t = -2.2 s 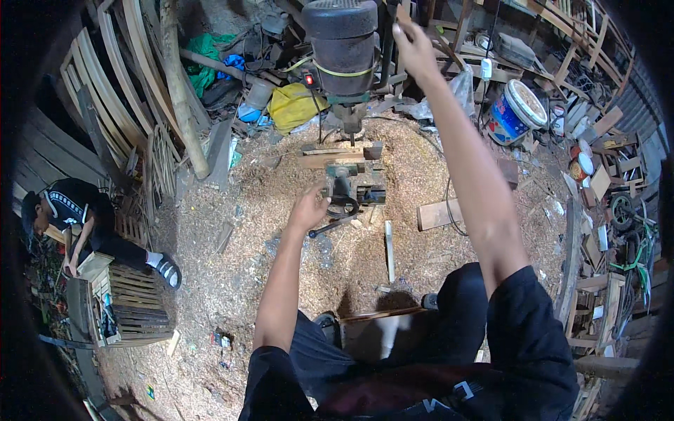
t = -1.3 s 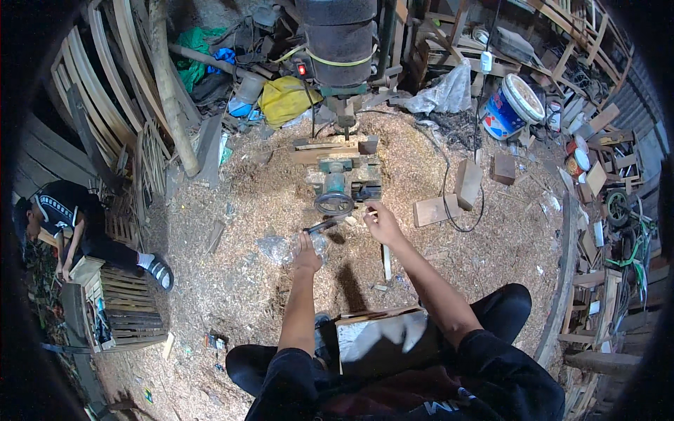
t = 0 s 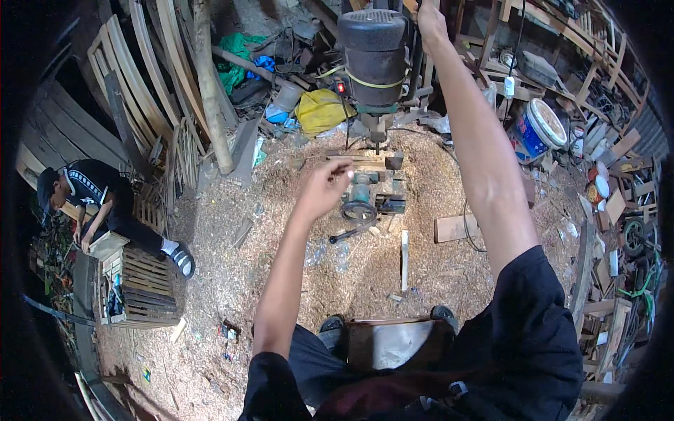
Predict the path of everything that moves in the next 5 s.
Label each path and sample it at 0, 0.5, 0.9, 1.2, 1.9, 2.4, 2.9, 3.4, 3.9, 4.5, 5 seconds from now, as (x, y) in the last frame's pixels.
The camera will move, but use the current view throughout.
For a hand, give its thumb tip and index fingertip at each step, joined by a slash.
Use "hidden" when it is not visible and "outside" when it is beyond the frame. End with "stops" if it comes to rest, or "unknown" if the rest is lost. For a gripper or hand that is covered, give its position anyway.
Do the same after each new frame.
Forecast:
long green feed lever with black grip: (418, 47) (421, 72) (428, 98) (422, 123) (423, 137) (421, 147) (419, 157) (416, 167) (413, 168) (412, 168) (426, 123)
left hand: (348, 170)/(347, 158) (351, 160)/(350, 149) (348, 172)/(348, 161) (341, 183)/(341, 173) (346, 188)/(344, 178) (351, 190)/(348, 179) (347, 192)/(346, 179) (352, 216)/(342, 193) (352, 222)/(345, 195) (350, 220)/(347, 197) (340, 167)/(332, 146)
right hand: outside/(407, 5) (451, 22)/(423, 40) (457, 83)/(424, 91) (439, 108)/(422, 128) (435, 156)/(429, 168) (429, 183)/(425, 188) (424, 205)/(420, 207) (419, 223)/(412, 220) (411, 231)/(408, 225) (406, 232)/(406, 225) (433, 126)/(426, 128)

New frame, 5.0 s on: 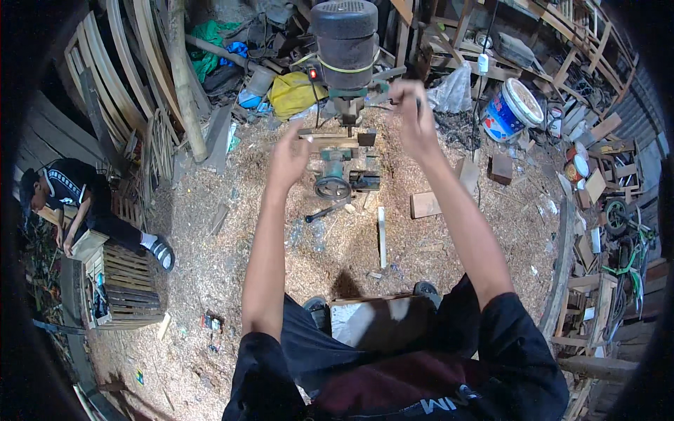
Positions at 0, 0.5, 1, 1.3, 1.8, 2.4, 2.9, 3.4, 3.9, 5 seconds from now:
long green feed lever with black grip: (396, 93) (388, 26) (387, 41) (387, 41) (387, 41) (387, 41) (387, 41) (390, 18) (393, 52) (390, 101)
left hand: (311, 141)/(303, 122) (321, 129)/(311, 107) (309, 217)/(303, 208) (316, 236)/(306, 216) (329, 240)/(310, 216) (320, 234)/(305, 218) (304, 85)/(293, 63) (347, 4)/outside (341, 44)/(318, 28) (326, 181)/(317, 167)
right hand: (402, 94)/(396, 97) (391, 10)/outside (360, 196)/(357, 182) (352, 191)/(350, 177) (350, 190)/(349, 180) (348, 191)/(344, 179) (385, 35)/(402, 29) outside (400, 1)/(386, 15) (370, 112)/(379, 120)

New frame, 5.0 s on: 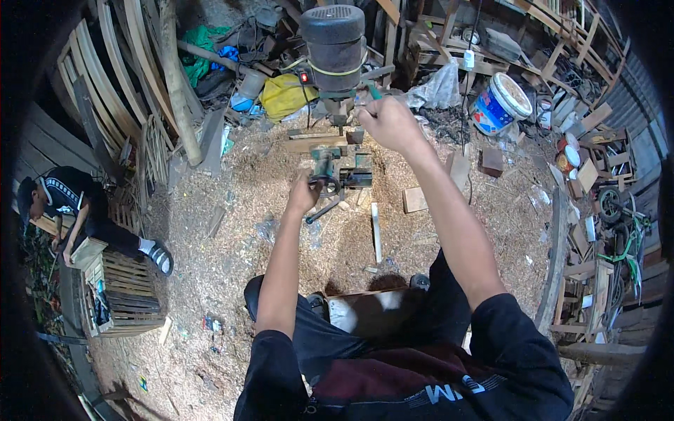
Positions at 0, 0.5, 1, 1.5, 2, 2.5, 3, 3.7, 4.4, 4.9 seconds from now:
long green feed lever with black grip: (378, 99) (380, 119) (377, 134) (377, 139) (375, 141) (375, 141) (379, 113) (375, 32) (374, 47) (374, 47)
left hand: (319, 179)/(310, 165) (320, 193)/(309, 169) (320, 194)/(308, 172) (321, 193)/(309, 173) (321, 196)/(308, 174) (320, 187)/(308, 167) (323, 166)/(313, 146) (318, 165)/(305, 149) (318, 191)/(311, 169) (312, 220)/(303, 217)
right hand: (358, 110)/(368, 117) (364, 141)/(374, 149) (363, 173)/(371, 178) (360, 189)/(368, 191) (359, 197)/(365, 198) (361, 196)/(366, 197) (372, 131)/(382, 146) (376, 6)/outside (352, 193)/(350, 185) (338, 186)/(334, 175)

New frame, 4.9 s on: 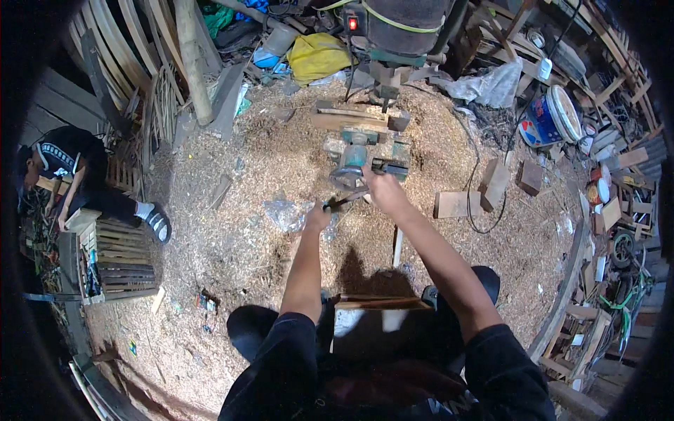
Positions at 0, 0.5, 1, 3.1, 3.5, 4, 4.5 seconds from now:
round metal vise handwheel: (351, 178) (351, 178) (369, 181) (368, 183) (374, 179) stops
metal lever with black ball knob: (342, 201) (347, 200) (359, 200) hidden (378, 200) stops
left hand: (329, 205)/(319, 199) (327, 199)/(322, 204) (359, 197)/(353, 194) (347, 165)/(353, 157) (355, 163)/(354, 152) (348, 163)/(359, 164) (343, 161)/(356, 161)
right hand: (369, 180)/(366, 165) (379, 184)/(370, 164) (387, 183)/(381, 169) (376, 169)/(383, 179) (386, 167)/(386, 172) (391, 158)/(392, 162) (416, 177)/(424, 173)

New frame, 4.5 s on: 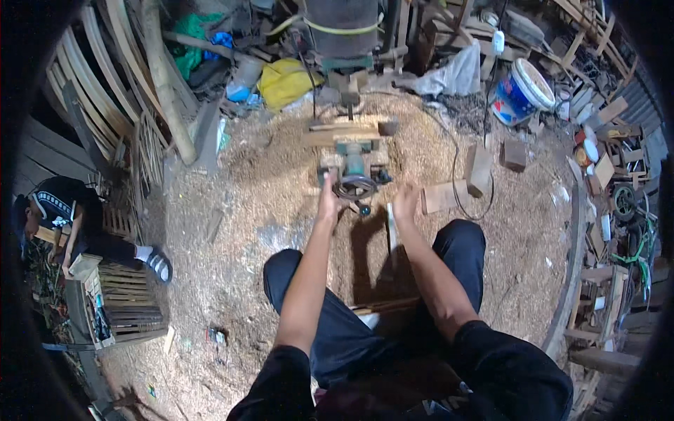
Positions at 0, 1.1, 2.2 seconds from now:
left hand: (322, 174)/(336, 173) (332, 172)/(334, 173) (343, 163)/(339, 168)
right hand: (396, 177)/(404, 171) (359, 165)/(366, 158) (347, 151)/(351, 147)

